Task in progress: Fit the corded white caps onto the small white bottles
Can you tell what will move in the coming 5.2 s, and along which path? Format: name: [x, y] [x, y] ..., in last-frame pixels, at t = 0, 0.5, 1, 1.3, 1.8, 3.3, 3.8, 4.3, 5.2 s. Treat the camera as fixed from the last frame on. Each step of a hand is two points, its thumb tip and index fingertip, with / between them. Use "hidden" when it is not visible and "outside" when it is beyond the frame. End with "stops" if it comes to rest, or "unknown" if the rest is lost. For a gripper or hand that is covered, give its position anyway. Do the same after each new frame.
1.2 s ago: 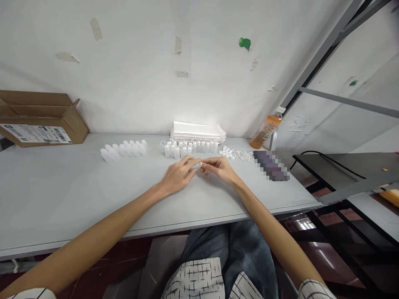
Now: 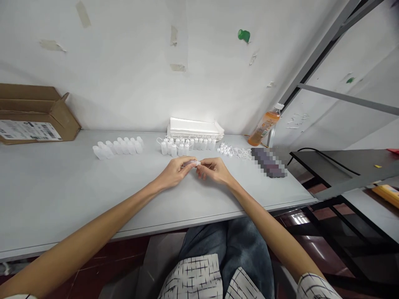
small white cap: hidden hidden hidden hidden [230, 149] [193, 160] [193, 162] stops
left hand: [197, 163]/[200, 163] [195, 165]/[200, 165] [194, 168]/[201, 166] [194, 167]/[197, 153] [192, 161]/[194, 162] [193, 164]/[190, 166] [194, 167]/[191, 169] stops
right hand: [197, 166]/[195, 171] [197, 166]/[194, 170] [198, 166]/[195, 171] [199, 164]/[196, 167] [231, 146]/[228, 148] [192, 161]/[190, 158] [193, 164]/[191, 163] [192, 159]/[197, 171] [192, 162]/[196, 170]

